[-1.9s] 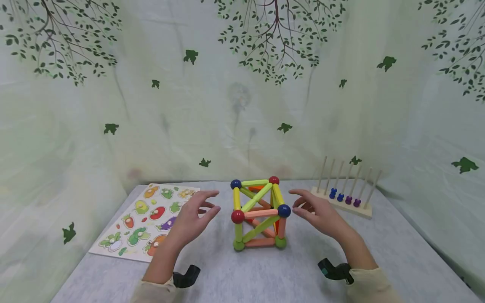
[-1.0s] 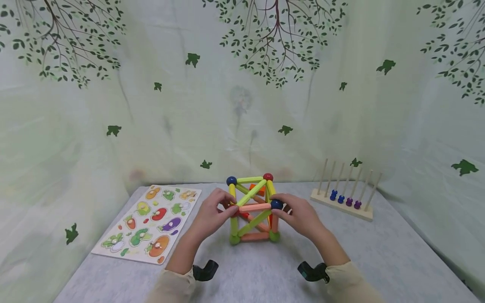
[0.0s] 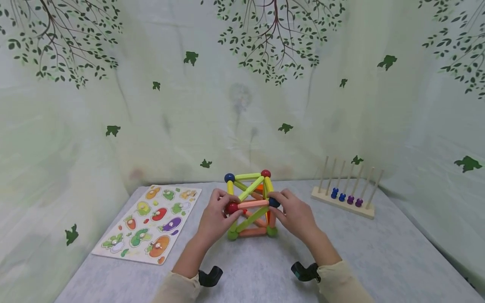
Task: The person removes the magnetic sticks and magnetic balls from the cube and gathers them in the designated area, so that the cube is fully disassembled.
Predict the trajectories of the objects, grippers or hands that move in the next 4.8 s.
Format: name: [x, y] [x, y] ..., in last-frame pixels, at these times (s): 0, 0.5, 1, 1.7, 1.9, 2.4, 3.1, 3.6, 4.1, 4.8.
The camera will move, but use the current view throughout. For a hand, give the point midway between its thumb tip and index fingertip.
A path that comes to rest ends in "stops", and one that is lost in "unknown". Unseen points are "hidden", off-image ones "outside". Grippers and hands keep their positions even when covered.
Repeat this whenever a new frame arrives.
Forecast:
dark blue magnetic ball: [274, 201] [272, 201] [274, 201] [273, 200] [273, 200] [273, 201] [274, 203] [277, 200] [278, 198] [300, 193]
long lime green magnetic stick: [255, 215] [255, 216] [256, 216] [255, 216] [255, 216] [255, 216] [255, 216] [257, 212] [258, 212] [291, 215]
right hand: [261, 203] [260, 204] [261, 200] [262, 197] [263, 198] [263, 198] [261, 204] [264, 201] [265, 198] [286, 191]

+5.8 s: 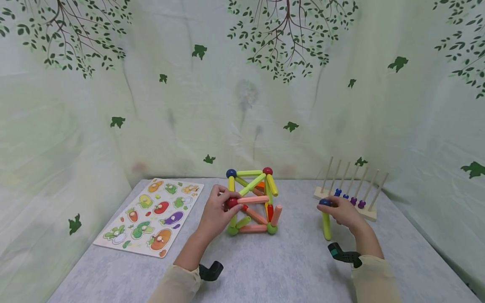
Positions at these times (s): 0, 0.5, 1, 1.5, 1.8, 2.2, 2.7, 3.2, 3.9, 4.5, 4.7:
dark blue magnetic ball: [325, 203] [326, 205] [326, 208] [318, 206] [311, 206] [303, 202] stops
right hand: [312, 205] [314, 207] [314, 209] [307, 207] [300, 206] [293, 204] [296, 201] [309, 214] [307, 200] [263, 205] [260, 211]

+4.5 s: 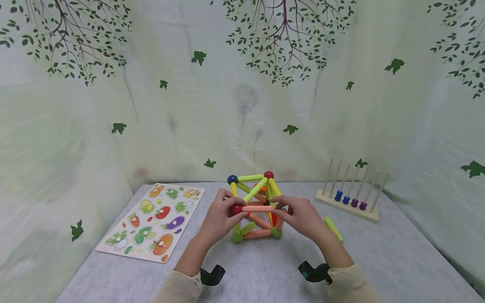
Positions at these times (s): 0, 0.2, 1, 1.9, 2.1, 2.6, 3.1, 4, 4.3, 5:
salmon pink magnetic stick: [258, 209] [258, 209] [262, 204] [317, 209] [319, 213] [324, 224] [328, 230] [329, 232] [332, 230] [338, 231]
right hand: [264, 208] [260, 214] [264, 205] [305, 194] [307, 200] [311, 210] [313, 215] [312, 220] [314, 220] [313, 211]

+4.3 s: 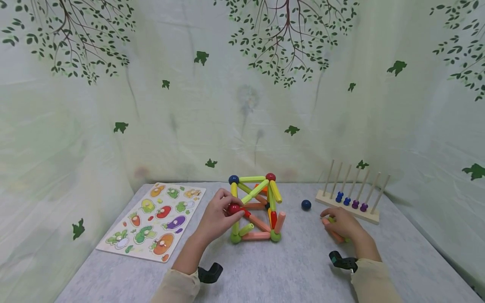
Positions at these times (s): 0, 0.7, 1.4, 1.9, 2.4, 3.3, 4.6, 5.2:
salmon pink magnetic stick: [280, 222] [280, 222] [280, 222] [280, 224] [283, 228] [286, 232] [292, 225] [298, 222]
right hand: [315, 221] [314, 212] [286, 210] [272, 221] [273, 231] [278, 234] [286, 223] [290, 220]

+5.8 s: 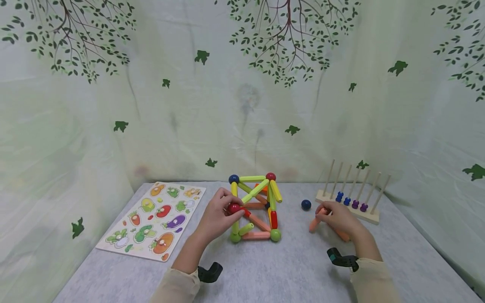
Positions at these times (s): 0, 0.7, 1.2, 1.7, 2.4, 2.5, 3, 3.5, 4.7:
salmon pink magnetic stick: [317, 221] [334, 228] [334, 228] [338, 230] [341, 229] stops
right hand: [308, 214] [324, 223] [321, 219] [324, 219] [325, 219] [325, 220] [326, 216] [295, 196] [277, 201]

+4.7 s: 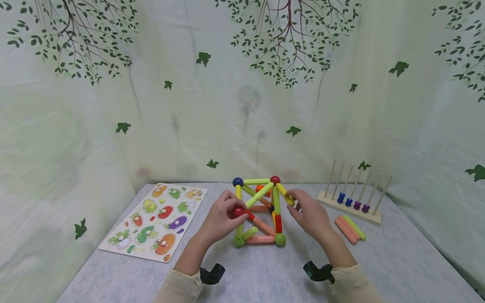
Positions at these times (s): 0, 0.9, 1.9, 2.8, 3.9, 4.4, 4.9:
yellow magnetic stick: [285, 194] [288, 196] [310, 204] [333, 222] [339, 231] stops
right hand: [278, 202] [282, 205] [304, 200] [320, 210] [326, 215] [324, 220] [326, 225]

